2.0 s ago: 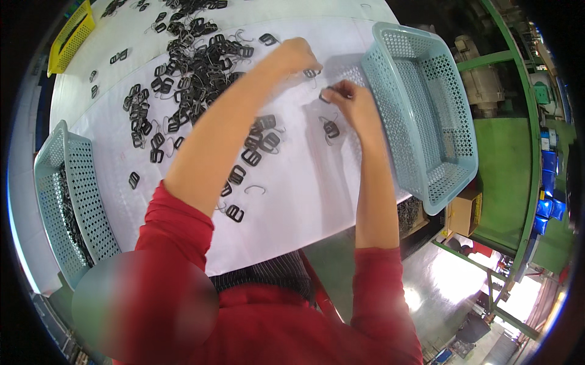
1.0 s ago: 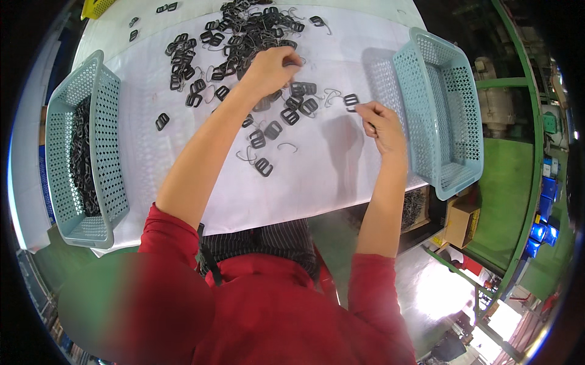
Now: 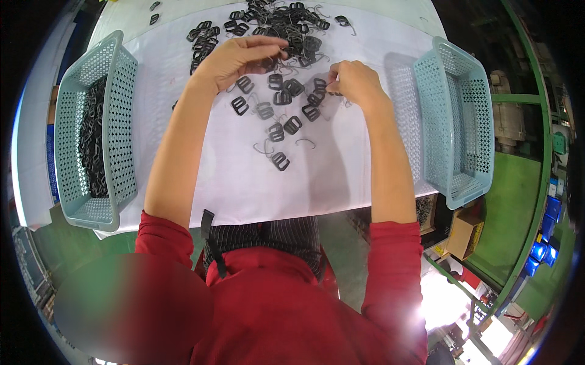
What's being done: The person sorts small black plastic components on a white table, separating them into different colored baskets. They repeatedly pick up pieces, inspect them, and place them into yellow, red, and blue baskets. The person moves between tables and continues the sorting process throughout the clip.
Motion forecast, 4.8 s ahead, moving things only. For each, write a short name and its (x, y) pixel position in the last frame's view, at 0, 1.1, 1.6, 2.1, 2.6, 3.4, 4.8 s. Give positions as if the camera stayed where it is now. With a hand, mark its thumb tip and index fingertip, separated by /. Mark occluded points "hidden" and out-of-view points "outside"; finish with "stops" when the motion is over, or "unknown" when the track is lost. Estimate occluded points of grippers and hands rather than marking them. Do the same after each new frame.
left hand: (274, 51)/(282, 50) (222, 77)/(230, 74) (164, 92)/(172, 82) (175, 95)/(181, 82) (210, 91)/(214, 83) (224, 80)/(209, 80) (211, 68)/(216, 81)
right hand: (331, 88)/(333, 81) (187, 70)/(202, 71) (174, 101)/(192, 93) (200, 116)/(202, 125) (235, 99)/(236, 95) (256, 78)/(267, 69) (293, 82)/(308, 77)

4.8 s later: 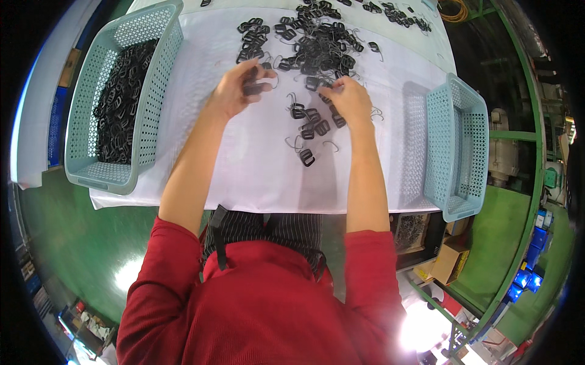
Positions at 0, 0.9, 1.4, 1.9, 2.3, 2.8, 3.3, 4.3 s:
black plastic buckle: (307, 158) (307, 158) (307, 158) (307, 158) (307, 158) (307, 158) (307, 158) (307, 123)
left hand: (260, 61)/(261, 74) (284, 66)/(284, 78) (272, 93)/(267, 83) (314, 96)/(307, 88) (124, 83)/(121, 81) (254, 99)/(257, 88) (266, 100)/(265, 95) (224, 72)/(218, 86)
right hand: (324, 92)/(337, 90) (331, 101)/(340, 100) (343, 117)/(350, 112) (332, 134)/(339, 130) (251, 115)/(267, 106) (322, 75)/(334, 66) (334, 110)/(339, 101) (291, 105)/(293, 108)

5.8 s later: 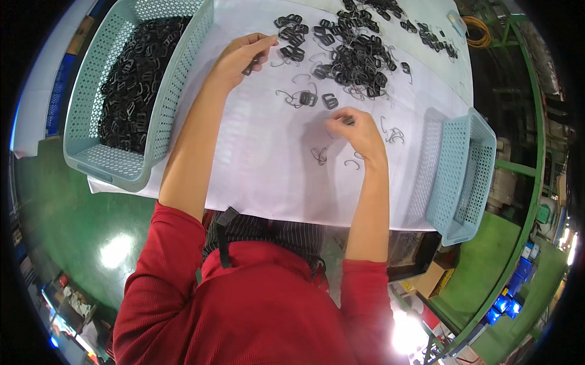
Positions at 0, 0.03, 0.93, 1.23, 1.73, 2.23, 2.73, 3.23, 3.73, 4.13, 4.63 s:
left hand: (270, 39)/(274, 44) (272, 39)/(273, 45) (272, 50)/(262, 59) (269, 10)/(277, 14) (326, 41)/(315, 33) (306, 35)/(300, 31) (287, 72)/(279, 65) (275, 71)/(272, 67) (160, 40)/(146, 36) (263, 72)/(258, 63) (266, 77)/(267, 71)
right hand: (324, 122)/(328, 118) (332, 120)/(340, 115) (326, 45)/(333, 34) (344, 20)/(340, 25) (358, 28)/(354, 35) outside (327, 43)/(326, 42) (311, 90)/(315, 91) (221, 44)/(240, 43) (312, 93)/(318, 81) (288, 105)/(294, 90)

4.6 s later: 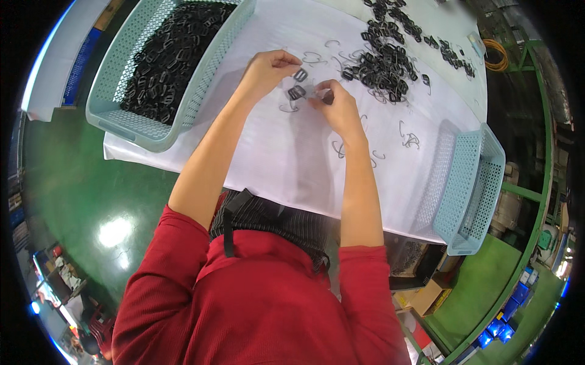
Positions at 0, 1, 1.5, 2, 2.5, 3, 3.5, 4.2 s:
empty light blue plastic basket: (471, 190) (471, 190) (471, 190) (471, 190) (471, 190) (471, 190) (471, 196) (460, 185)
black plastic buckle: (296, 92) (321, 81) hidden hidden hidden hidden hidden hidden
bunch of thin curved plastic scraps: hidden (336, 102) (336, 102) (353, 132) (363, 146) hidden hidden hidden
left hand: (296, 72)/(298, 67) (248, 125)/(254, 111) (317, 122)/(308, 79) (341, 110)/(348, 86) (336, 92)/(348, 90) (307, 120)/(317, 117) (442, 234)/(454, 228) (452, 198)/(464, 186)
right hand: (314, 101)/(320, 89) (325, 85)/(333, 83) (179, 57)/(198, 27) (372, 127)/(388, 117) (291, 161)/(299, 138) (403, 165)/(412, 155) (419, 191)/(429, 184) (393, 253)/(393, 249)

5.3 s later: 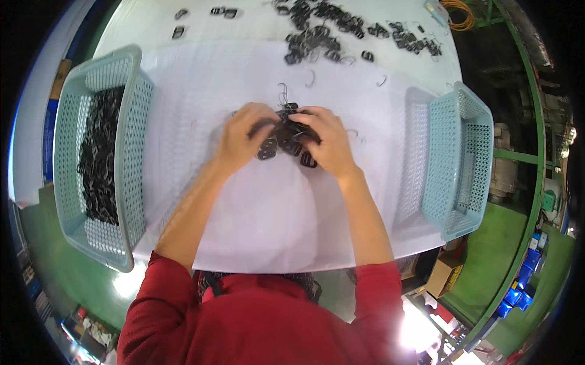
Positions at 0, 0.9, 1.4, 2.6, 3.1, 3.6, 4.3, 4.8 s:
black plastic buckle: hidden (388, 130) (402, 131) (401, 159) (407, 155) (414, 151) (405, 159) (397, 165)
bunch of black plastic buckles: (288, 135) (345, 169) stops
left hand: (271, 123)/(272, 112) (236, 137)/(239, 129) (343, 135)/(335, 126) (251, 82)/(258, 86) (301, 94)/(290, 90) (345, 135)/(335, 129) (334, 93)/(337, 86) (295, 141)/(288, 130)
right hand: (306, 139)/(303, 110) (311, 118)/(314, 103) (398, 113)/(396, 115) (402, 143)/(395, 141) (369, 116)/(371, 119) (419, 136)/(411, 138) (386, 133)/(384, 137) (388, 134)/(383, 134)

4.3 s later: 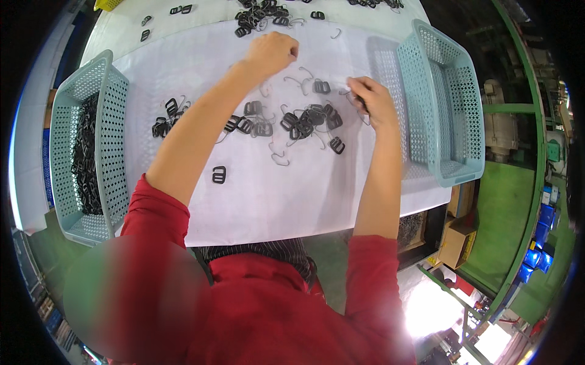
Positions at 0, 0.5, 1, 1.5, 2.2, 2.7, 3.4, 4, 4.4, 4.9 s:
left hand: (290, 57)/(293, 51) (256, 106)/(249, 98) (135, 120)/(128, 123) (79, 149)/(73, 141) (196, 85)/(190, 84) (225, 94)/(229, 93) (214, 146)/(212, 152) (172, 111)/(173, 112) (171, 104)/(165, 101) (75, 162)/(70, 157)
right hand: (347, 82)/(349, 88) (346, 78)/(343, 81) (251, 45)/(260, 47) (130, 55)/(143, 38) (241, 116)/(251, 110) (299, 115)/(308, 117) (270, 128)/(282, 124) (243, 92)/(249, 95) (206, 112)/(221, 105) (75, 111)/(82, 85)

